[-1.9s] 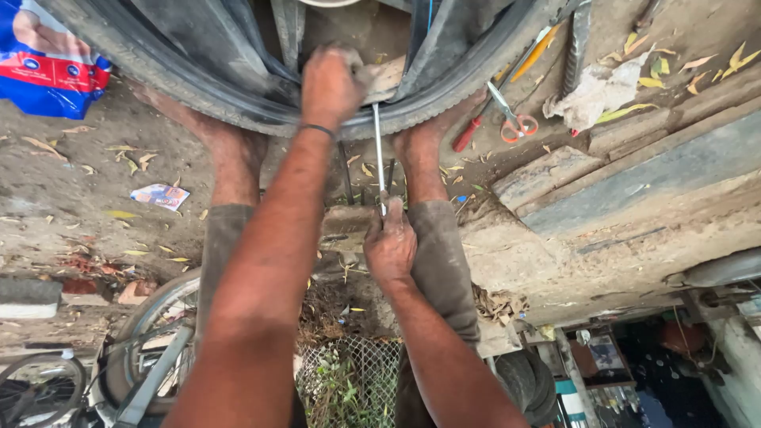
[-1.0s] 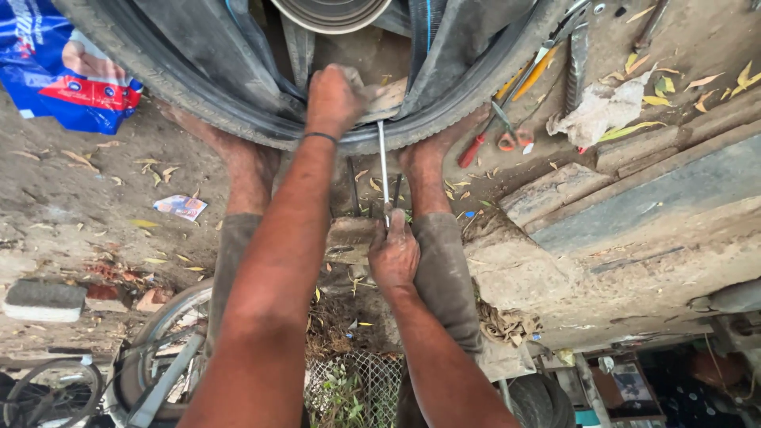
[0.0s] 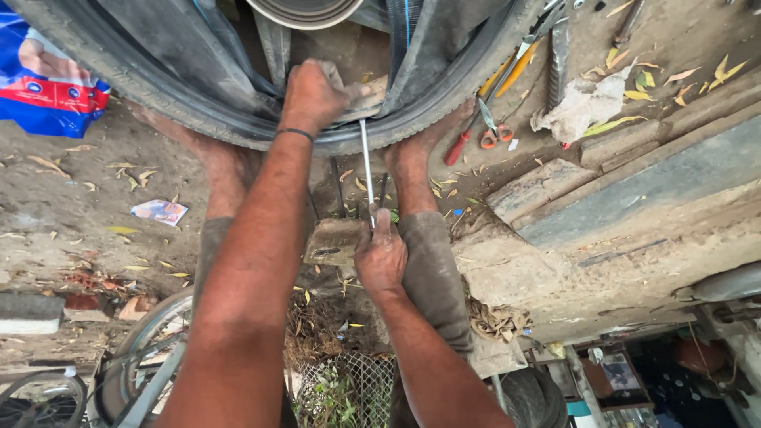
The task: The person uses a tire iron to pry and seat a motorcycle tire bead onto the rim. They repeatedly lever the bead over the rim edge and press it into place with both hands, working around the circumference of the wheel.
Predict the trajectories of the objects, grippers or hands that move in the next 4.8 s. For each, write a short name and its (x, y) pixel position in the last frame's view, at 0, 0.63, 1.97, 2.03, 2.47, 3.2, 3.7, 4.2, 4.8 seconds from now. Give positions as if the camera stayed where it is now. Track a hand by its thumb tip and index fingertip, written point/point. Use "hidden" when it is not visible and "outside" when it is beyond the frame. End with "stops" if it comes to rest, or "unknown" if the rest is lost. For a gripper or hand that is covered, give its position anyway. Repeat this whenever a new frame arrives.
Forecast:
long steel tire iron with red handle: (367, 171) (368, 171) (537, 143) (573, 113) (585, 87) (606, 42) stops
motorcycle wheel with tire: (307, 33) (308, 34) (308, 37) (305, 33) (305, 37) (294, 53) (312, 72) (297, 94) (297, 94)
black rubber inner tube with blue stripe: (428, 45) (428, 45) (428, 45) (428, 45) (428, 45) (411, 70) (442, 91) (451, 89) (484, 42)
left hand: (358, 95)/(332, 98) (355, 92)/(337, 92) (347, 86)/(338, 81) (338, 98)/(332, 90) (162, 95)/(116, 93) (350, 62)/(328, 24) (374, 140)/(354, 143) (370, 125)/(391, 103) (410, 94)/(385, 70)
right hand: (367, 225)/(375, 207) (367, 223)/(375, 209) (474, 243)/(463, 239) (501, 190)/(493, 186) (461, 78)/(468, 72) (562, 12)/(566, 9) (552, 38)/(516, 9) (541, 25)/outside (376, 136)/(393, 111)

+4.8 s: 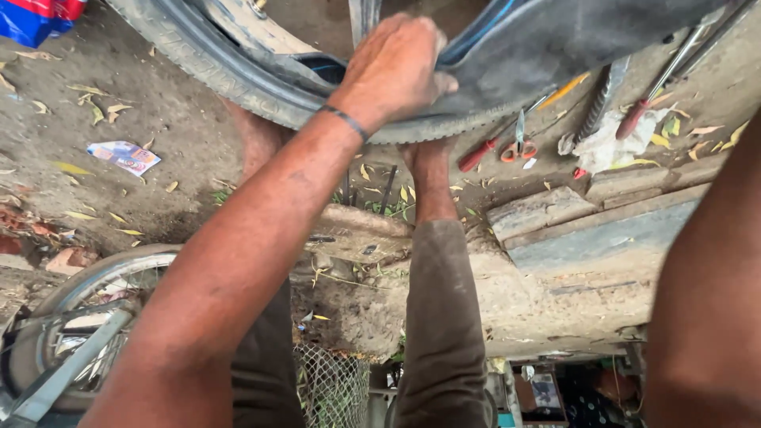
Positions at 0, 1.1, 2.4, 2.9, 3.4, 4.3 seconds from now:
motorcycle wheel with tire: (369, 36) (374, 59) outside outside outside outside
black rubber inner tube with blue stripe: (541, 48) (469, 41) (542, 7) outside outside outside
left hand: (454, 85)/(431, 50) (375, 135)/(381, 83) (352, 131)/(358, 97) (300, 88)/(306, 69) (304, 93)/(316, 79) (307, 96)/(312, 70)
right hand: (389, 122)/(413, 99) (446, 43)/(451, 20) (375, 72)/(398, 79) (366, 78)/(397, 87) (371, 99)/(404, 75) (356, 88)/(386, 63)

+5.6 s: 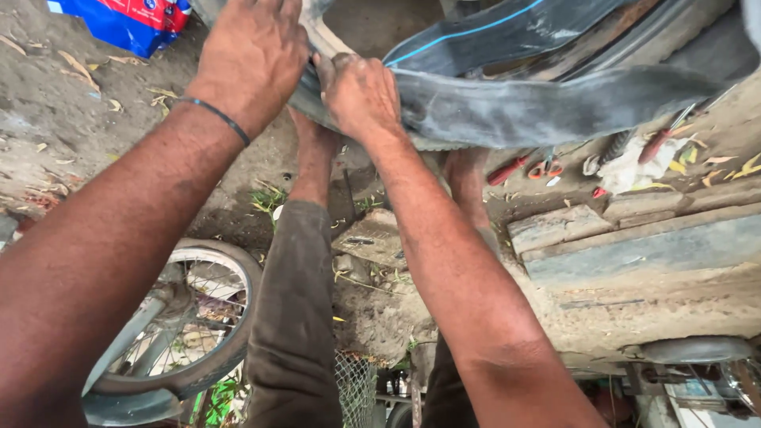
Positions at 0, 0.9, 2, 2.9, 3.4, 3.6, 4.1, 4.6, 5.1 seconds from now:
motorcycle wheel with tire: (476, 30) (456, 44) (456, 44) (456, 44) (456, 44) (456, 44) (457, 58) (469, 55) (470, 53)
black rubber inner tube with blue stripe: (511, 77) (542, 84) (576, 100) (575, 56) (555, 52) (576, 50) (566, 49) (554, 51) (547, 49)
left hand: (289, 52)/(286, 32) (432, 118)/(428, 97) (498, 100)/(486, 87) (516, 100)/(515, 71) (472, 93)/(474, 55) (459, 94)/(445, 66) (415, 115)/(417, 87) (386, 112)/(381, 99) (384, 127)/(383, 108)
right hand: (320, 60)/(336, 81) (452, 130)/(459, 110) (444, 131)/(451, 116) (439, 134)/(457, 109) (453, 127)/(458, 114) (494, 101)/(502, 58) (453, 105)/(450, 37) (449, 65)/(440, 43) (420, 107)/(436, 111)

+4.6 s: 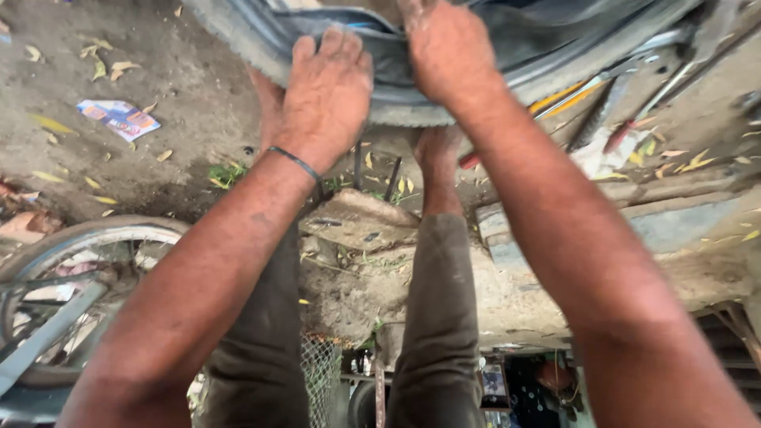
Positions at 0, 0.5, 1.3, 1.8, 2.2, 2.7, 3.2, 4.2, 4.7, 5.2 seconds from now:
motorcycle wheel with tire: (452, 24) (453, 21) (439, 9) (448, 3) outside (446, 0) outside outside outside outside
black rubber inner tube with blue stripe: (535, 30) (530, 26) (511, 21) (511, 21) (511, 21) (511, 21) (511, 21) outside outside outside
left hand: (359, 84)/(354, 68) (356, 100)/(355, 79) (287, 29)/(265, 4) (295, 51)/(290, 24) (286, 49)/(294, 24) outside (318, 82)/(316, 62) (428, 90)/(426, 57) (439, 87)/(439, 65) (431, 109)/(423, 71)
right hand: (427, 37)/(418, 12) (395, 81)/(412, 86) (360, 76)/(398, 33) (265, 86)/(313, 30) (256, 92)/(308, 14) (241, 78)/(289, 28) (327, 114)/(343, 59) (456, 69)/(456, 52) (459, 122)/(471, 53) (465, 70)/(451, 44)

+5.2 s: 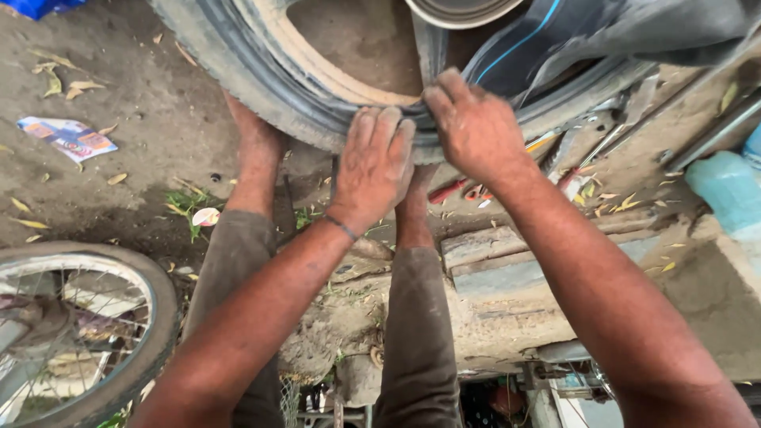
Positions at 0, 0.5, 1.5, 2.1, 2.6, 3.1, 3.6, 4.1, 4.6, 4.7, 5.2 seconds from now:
motorcycle wheel with tire: (440, 30) (452, 20) (443, 43) (452, 30) (431, 57) (442, 34) (429, 23) (432, 60) (388, 79) stops
black rubber inner tube with blue stripe: (553, 42) (568, 45) (519, 65) (516, 70) (516, 70) (516, 70) (516, 70) (516, 70) (452, 106) (444, 157) (444, 153)
left hand: (410, 150)/(404, 115) (359, 140)/(361, 112) (365, 134)/(368, 114) (309, 49)/outside (291, 97)/(249, 67) (211, 38)/(223, 3) (313, 122)/(319, 99) unknown
right hand: (442, 116)/(430, 93) (411, 173)/(427, 103) (382, 166)/(388, 116) (357, 159)/(376, 95) (260, 127)/(271, 45) (286, 147)/(311, 79) (340, 161)/(356, 112) (259, 131)/(288, 102) (487, 173)/(447, 141) (513, 168)/(454, 127) (569, 138)/(508, 77)

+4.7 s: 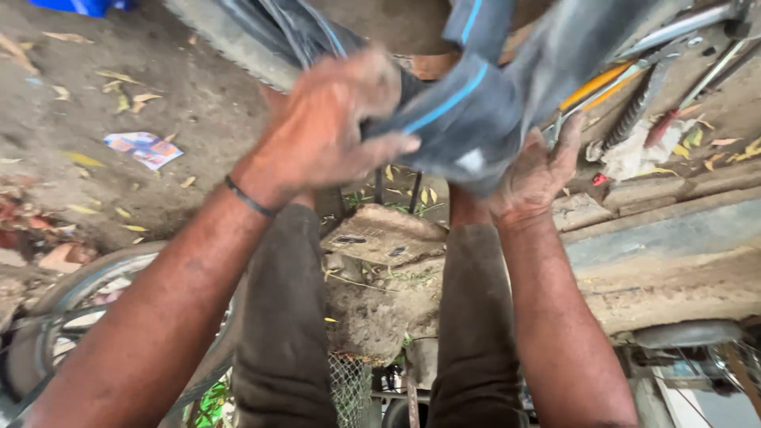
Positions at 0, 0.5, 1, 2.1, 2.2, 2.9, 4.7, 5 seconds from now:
motorcycle wheel with tire: (398, 24) (398, 24) (398, 24) (398, 24) (398, 24) (398, 24) (398, 24) (448, 18)
black rubber inner tube with blue stripe: (476, 107) (469, 99) (562, 9) (530, 106) (513, 111) (635, 54) (481, 1) (517, 15)
left hand: (405, 137)/(379, 104) (376, 195)/(375, 170) unknown
right hand: (578, 118)/(503, 81) (652, 67)/(562, 5) outside (594, 59)/(704, 13) (557, 66)/(677, 8) (685, 61)/outside (515, 46)/outside (381, 50)/outside

